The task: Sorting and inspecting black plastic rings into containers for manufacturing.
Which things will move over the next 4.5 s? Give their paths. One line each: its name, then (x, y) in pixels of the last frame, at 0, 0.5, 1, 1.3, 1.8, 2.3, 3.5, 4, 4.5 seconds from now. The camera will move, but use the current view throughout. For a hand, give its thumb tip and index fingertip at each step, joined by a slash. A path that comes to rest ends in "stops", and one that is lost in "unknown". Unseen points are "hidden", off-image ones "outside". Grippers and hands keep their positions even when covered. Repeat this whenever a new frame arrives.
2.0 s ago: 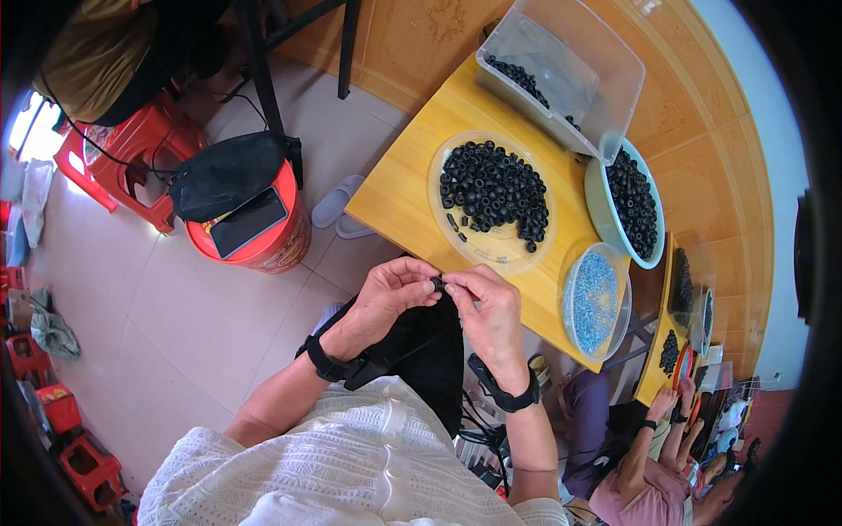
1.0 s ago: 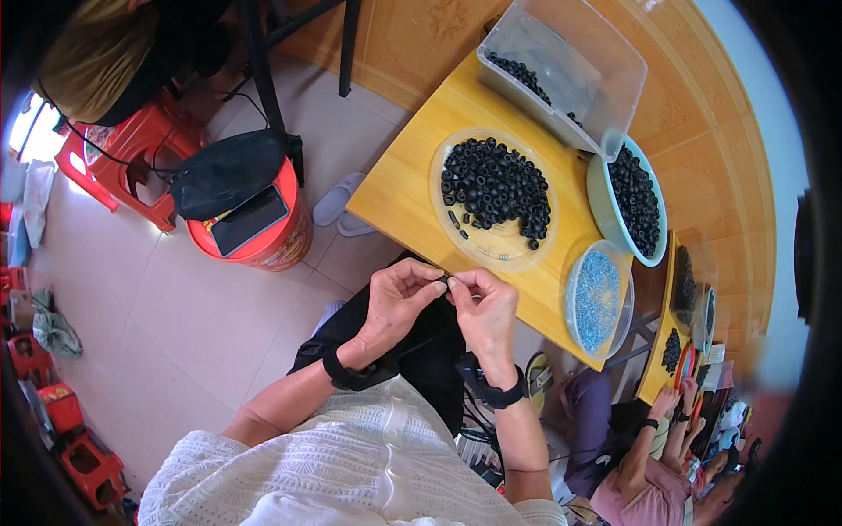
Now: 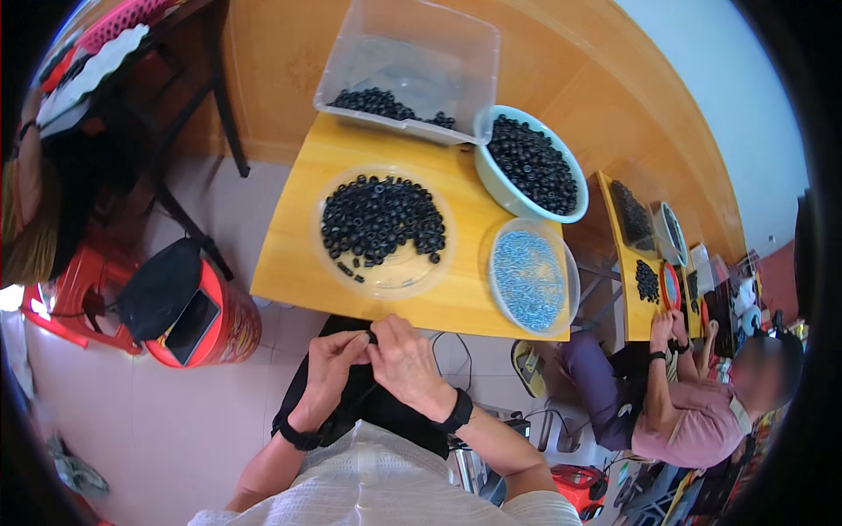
black plastic ring: (371, 338) (473, 255) hidden hidden hidden hidden hidden hidden hidden
left hand: (365, 339)/(374, 339) (365, 335)/(372, 327) (365, 341)/(373, 336) (361, 341)/(370, 336) (357, 341)/(367, 337) (353, 340)/(363, 336) (358, 250)/(357, 242) (348, 310)/(353, 291) (358, 327)/(356, 312)
right hand: (374, 345)/(378, 336) (474, 263)/(474, 250) (475, 236)/(473, 227) (420, 260)/(416, 254) (403, 260)/(404, 255) (406, 253)/(403, 251) (393, 256)/(396, 244) (399, 269)/(396, 261) (371, 321)/(365, 314)

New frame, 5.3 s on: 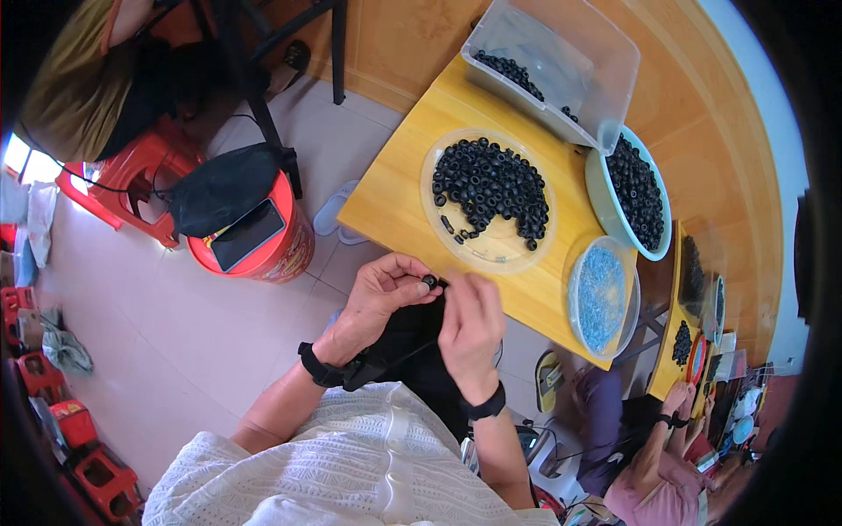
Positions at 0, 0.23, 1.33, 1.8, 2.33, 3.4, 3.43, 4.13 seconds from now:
black plastic ring: (430, 281) (430, 285) (425, 282) (423, 279) (441, 283) (443, 298) (443, 298) (437, 290)
small black plastic insert: hidden hidden (447, 222) (487, 216) (496, 277) hidden hidden hidden
left hand: (425, 288)/(426, 271) (425, 293)/(425, 277) (420, 289)/(421, 274) (417, 287)/(419, 273) (434, 288)/(437, 273) (442, 304)/(443, 291) (443, 304)/(444, 290) (435, 293)/(430, 283)
right hand: (455, 289)/(454, 272) (467, 224)/(462, 213) (457, 228)/(447, 217) (492, 221)/(488, 208) (500, 284)/(494, 269) (462, 298)/(461, 286) (463, 297)/(464, 285) (441, 303)/(447, 291)

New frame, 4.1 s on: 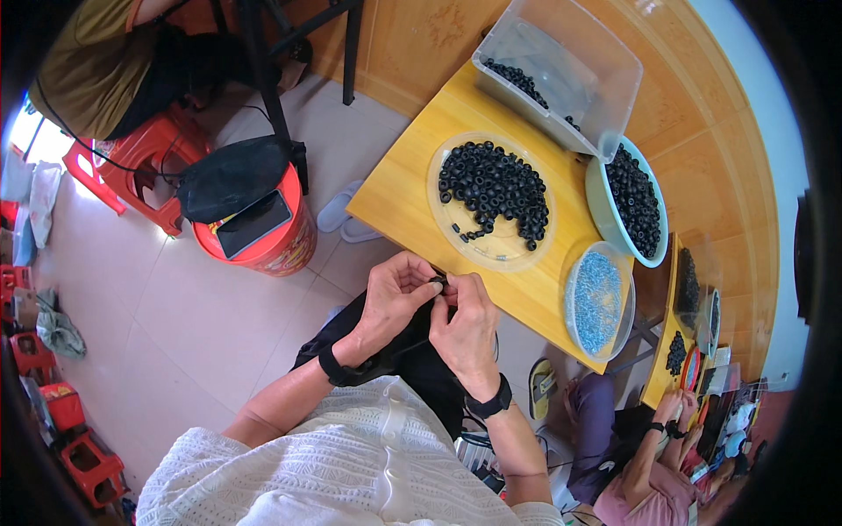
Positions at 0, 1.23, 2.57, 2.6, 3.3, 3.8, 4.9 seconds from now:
black plastic ring: (439, 283) (448, 293) (453, 296) (453, 295) (451, 307) stops
left hand: (438, 286)/(433, 276) (439, 293)/(441, 294) (449, 298)/(458, 299) (450, 299)/(459, 299) (451, 318)/(453, 308) (449, 316)/(449, 304) (444, 307)/(445, 320)
right hand: (443, 296)/(449, 284) (445, 300)/(454, 292) (452, 306)/(459, 283) (452, 306)/(458, 284) (460, 309)/(473, 312) (459, 305)/(471, 318) (447, 314)/(457, 301)

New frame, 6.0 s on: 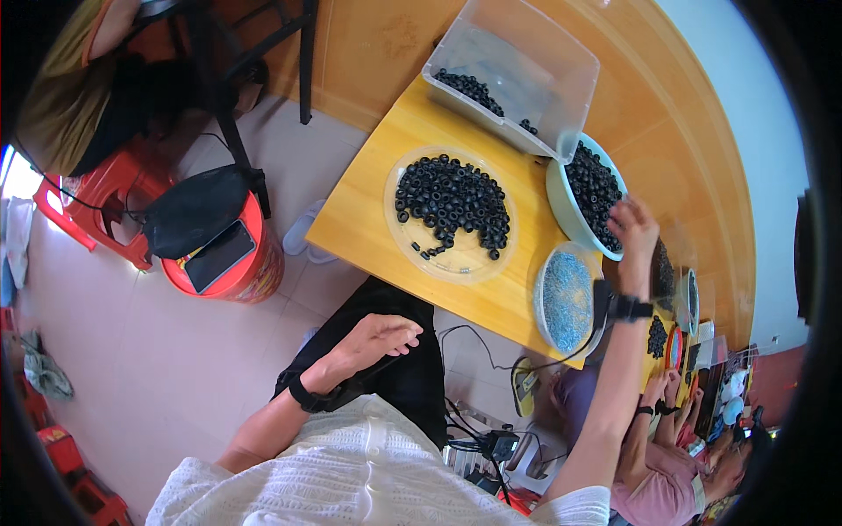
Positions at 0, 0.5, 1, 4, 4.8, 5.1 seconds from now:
black plastic ring: hidden hidden (437, 269) (393, 308) (394, 306) (398, 312)
left hand: (411, 333)/(420, 331) (409, 332)/(418, 331) (398, 311)/(411, 304) (387, 307)/(394, 299) (386, 304)/(392, 294) (391, 314)/(394, 305)
right hand: (620, 208)/(623, 195) (461, 250)/(457, 237) (440, 279)/(442, 267) (469, 253)/(465, 245) (409, 310)/(406, 300) (408, 316)/(408, 306)

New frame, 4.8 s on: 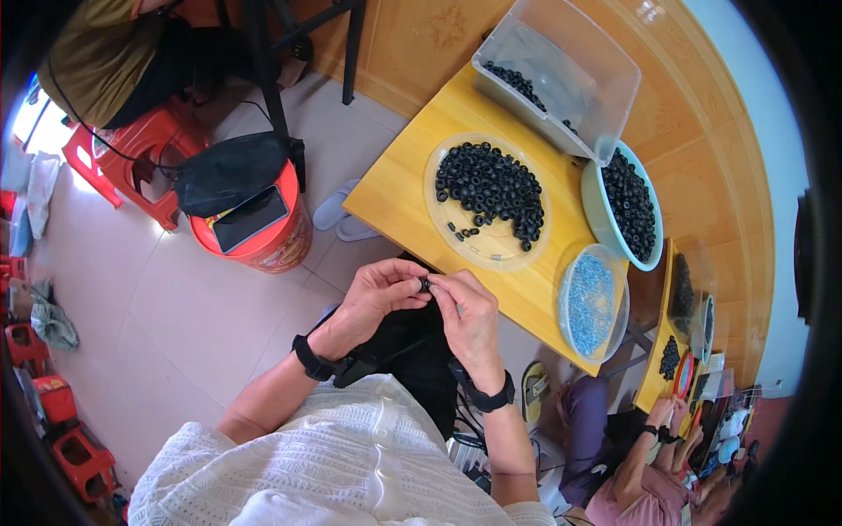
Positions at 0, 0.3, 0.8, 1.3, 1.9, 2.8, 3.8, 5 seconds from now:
black plastic ring: (424, 284) (427, 291) (424, 287) (419, 283) (421, 285) (428, 291) (434, 291) (440, 301)
small black plastic insert: hidden hidden (475, 232) (470, 234) (469, 268) (439, 292) hidden hidden
left hand: (416, 281)/(423, 272) (420, 292)/(423, 283) (414, 286)/(418, 277) (410, 283)/(415, 276) (414, 284)/(419, 277) (421, 297)/(426, 281) (431, 296)/(428, 281) (436, 301)/(441, 306)
right hand: (438, 289)/(436, 279) (435, 296)/(437, 286) (490, 236)/(483, 226) (488, 235)/(477, 227) (477, 268)/(471, 259) (450, 295)/(446, 285) (445, 294)/(450, 281) (440, 306)/(449, 299)

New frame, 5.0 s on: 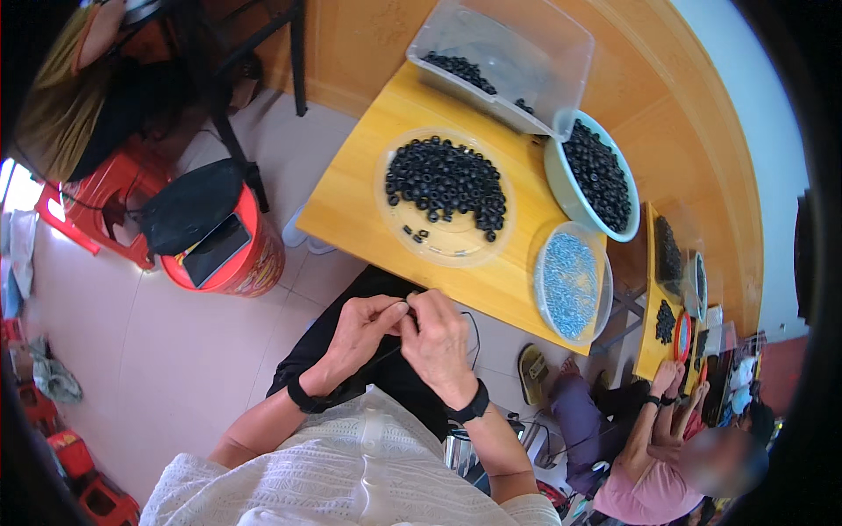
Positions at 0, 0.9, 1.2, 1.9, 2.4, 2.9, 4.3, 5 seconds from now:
right hand: (409, 312)/(416, 304) (574, 213)/(574, 204) (479, 237)/(478, 230) (462, 225)/(459, 219) (468, 247)/(472, 245) (471, 235)/(470, 232) (476, 227)/(474, 218) (468, 230)/(466, 222)

